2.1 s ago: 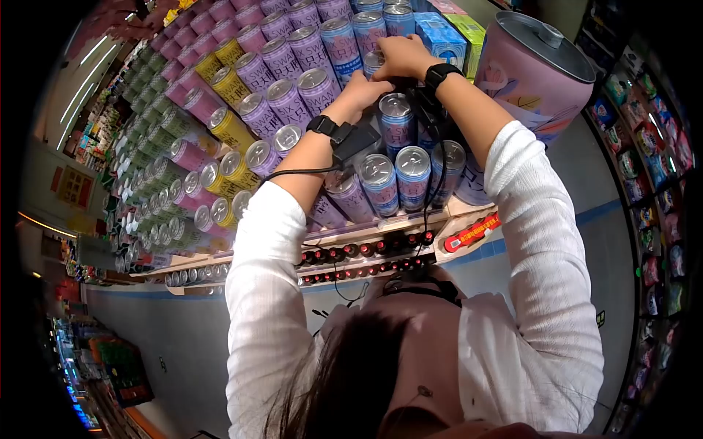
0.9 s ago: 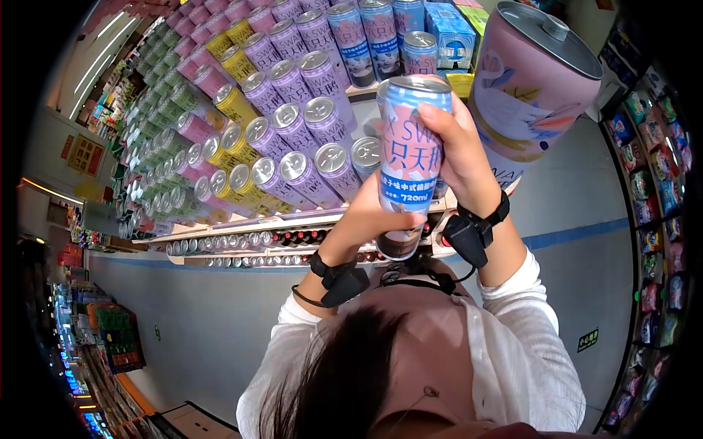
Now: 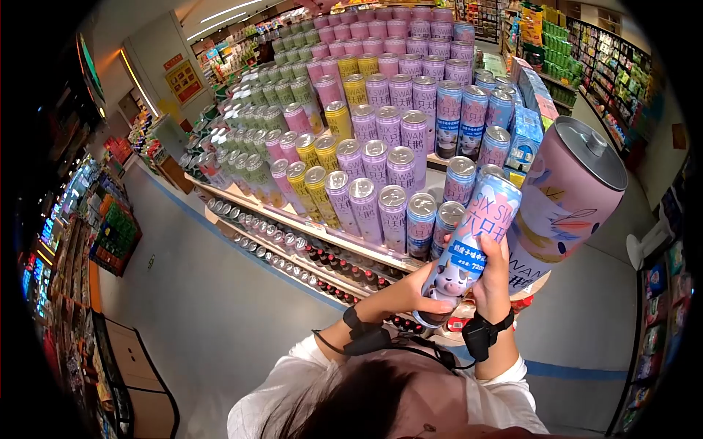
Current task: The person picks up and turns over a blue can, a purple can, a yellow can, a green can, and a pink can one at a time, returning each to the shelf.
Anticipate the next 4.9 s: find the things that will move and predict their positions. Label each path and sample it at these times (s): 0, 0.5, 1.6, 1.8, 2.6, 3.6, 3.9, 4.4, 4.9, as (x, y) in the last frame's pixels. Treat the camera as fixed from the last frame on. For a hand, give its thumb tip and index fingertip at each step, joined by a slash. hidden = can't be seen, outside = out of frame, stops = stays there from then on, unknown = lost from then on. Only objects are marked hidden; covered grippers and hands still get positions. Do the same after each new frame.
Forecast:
tall blue drink can: (470, 248) (485, 254) (494, 272) (486, 259) (443, 205) (465, 101) (472, 120) (471, 134) (468, 134)
left hand: (448, 310)/(457, 263) (454, 322)/(471, 281) (437, 333)/(466, 286) (424, 317)/(457, 269) (397, 259)/(432, 219) (471, 123)/(459, 96) (477, 146)/(470, 123) (475, 159)/(470, 139) (475, 160)/(475, 137)
right hand: (485, 233)/(475, 216) (511, 242)/(484, 218) (548, 265)/(513, 206) (528, 243)/(500, 190) (445, 157)/(441, 134) (453, 93)/(459, 77) (451, 107)/(478, 94) (454, 127)/(472, 112) (454, 136)/(466, 120)

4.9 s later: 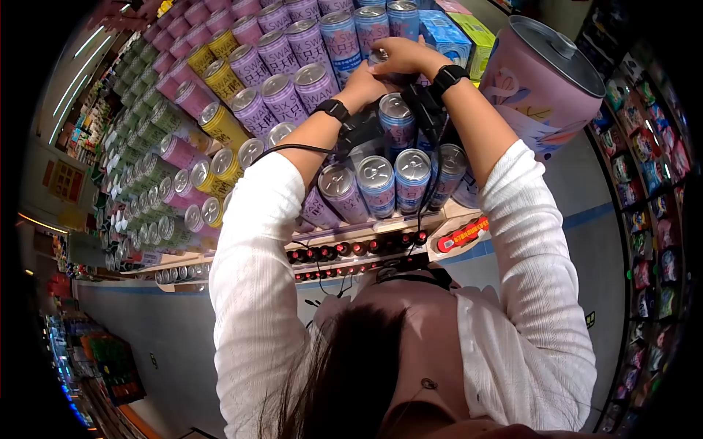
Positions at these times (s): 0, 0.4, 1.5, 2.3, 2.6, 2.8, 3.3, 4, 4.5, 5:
tall blue drink can: (381, 64) (387, 71) (381, 90) (381, 90) (381, 90) (381, 90) (381, 90) hidden hidden hidden
tall purple drink can: (344, 194) (344, 194) (344, 194) (344, 194) (344, 194) (344, 194) (341, 197) (338, 210) (344, 223) (332, 237)
left hand: (403, 91)/(389, 64) (403, 89)/(397, 72) (382, 217)/(372, 197) (307, 298)/(307, 282) (273, 295)/(275, 284) (275, 294)/(279, 283) (298, 274)/(303, 262) (312, 265)/(313, 247) (337, 282)/(320, 217) (328, 292)/(342, 248)
right hand: (368, 73)/(371, 49) (380, 44)/(391, 26) (387, 140)/(383, 111) (293, 231)/(290, 210) (291, 233)/(292, 212) (321, 212)/(322, 183) (330, 200)/(335, 164) (317, 226)/(325, 190) (300, 227)/(312, 181) (329, 219)/(314, 193)

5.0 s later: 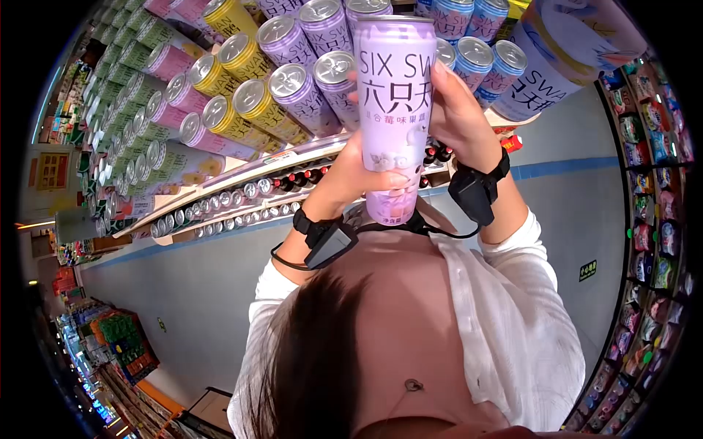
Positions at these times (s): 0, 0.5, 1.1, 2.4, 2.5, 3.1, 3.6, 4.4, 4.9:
tall purple drink can: (393, 116) (393, 130) (380, 121) (418, 112) (418, 109) (385, 74) (381, 73) (380, 83) (385, 68)
left hand: (406, 179)/(408, 129) (394, 193)/(408, 141) (386, 204)/(389, 152) (413, 180)/(395, 128) (413, 174)/(391, 126) (379, 158)/(366, 134) (375, 159)/(369, 140) (377, 161)/(376, 145) (373, 163)/(375, 148)
right hand: (423, 68)/(387, 48) (409, 101)/(365, 84) (373, 82)/(377, 55) (422, 117)/(401, 61) (415, 108)/(408, 53) (364, 78)/(378, 29) (366, 81)/(371, 34) (372, 89)/(373, 44) (378, 73)/(372, 41)

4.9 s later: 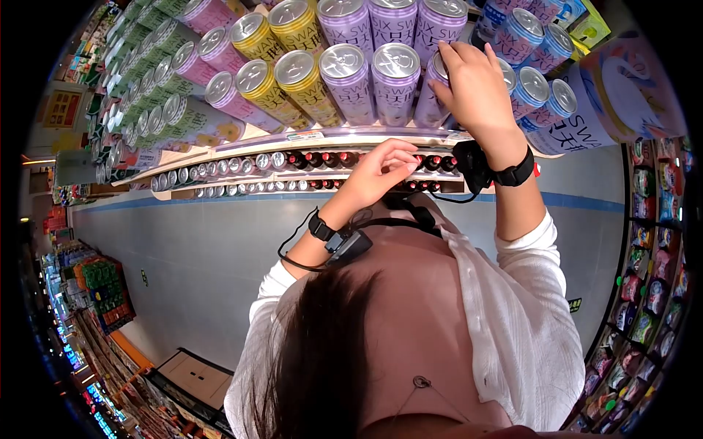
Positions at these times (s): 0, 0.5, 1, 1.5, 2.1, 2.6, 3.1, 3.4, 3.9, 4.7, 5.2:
tall purple drink can: (395, 83) (391, 86) (392, 92) (408, 110) (412, 128) (402, 109) (413, 130) (415, 128) (422, 128) (420, 118) (415, 133)
left hand: (410, 168)/(414, 152) (392, 148)/(383, 122) (419, 129)/(377, 84) (436, 138)/(397, 77) (413, 186)/(406, 109) (407, 178)/(394, 109) (404, 185)/(416, 143) (423, 192)/(407, 138) (418, 189)/(412, 135) (425, 198)/(396, 133) (418, 211)/(409, 141)
right hand: (439, 80)/(442, 45) (384, 86)/(397, 47) (390, 104)/(397, 65) (403, 141)/(418, 53) (422, 67)/(417, 17) (414, 56)/(389, 43) (437, 65)/(397, 70) (433, 81)/(399, 71) (441, 86)/(400, 80) (431, 91)/(397, 88) (433, 110)/(395, 104)

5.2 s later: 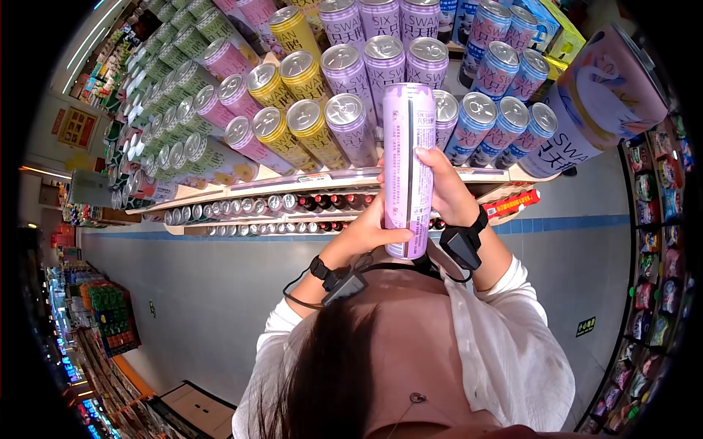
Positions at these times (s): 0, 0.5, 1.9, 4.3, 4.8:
tall purple drink can: (408, 169) (415, 146) (387, 126) stops
left hand: (413, 238)/(404, 177) (416, 215)/(390, 170) (383, 206)/(368, 176) unknown
right hand: (419, 148)/(389, 146) (413, 143)/(402, 120) (372, 130)/(384, 83) unknown

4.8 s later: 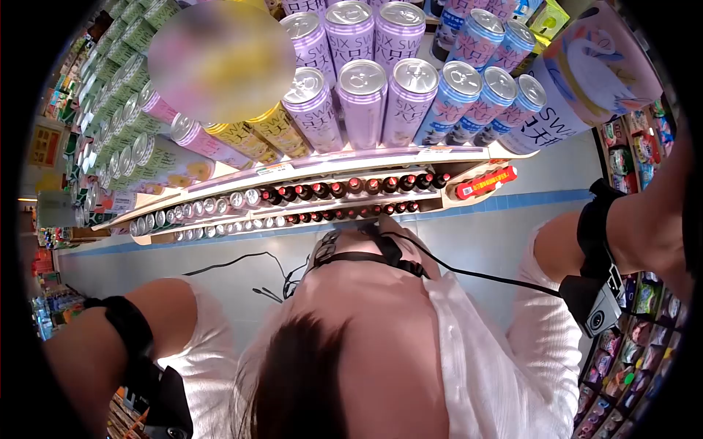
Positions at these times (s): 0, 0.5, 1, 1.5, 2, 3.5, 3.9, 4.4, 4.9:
tall purple drink can: (362, 103) (362, 103) (353, 109) (358, 89) (325, 219) (288, 266) (286, 251) (290, 263) (303, 244)
right hand: (627, 99)/(601, 26) (372, 68)/(371, 33) (356, 114)/(357, 67) (368, 83)/outside (323, 156)/(332, 133) (288, 241)/(272, 234) (268, 241)/(279, 217) (278, 253)/(276, 228) (285, 231)/(303, 200)

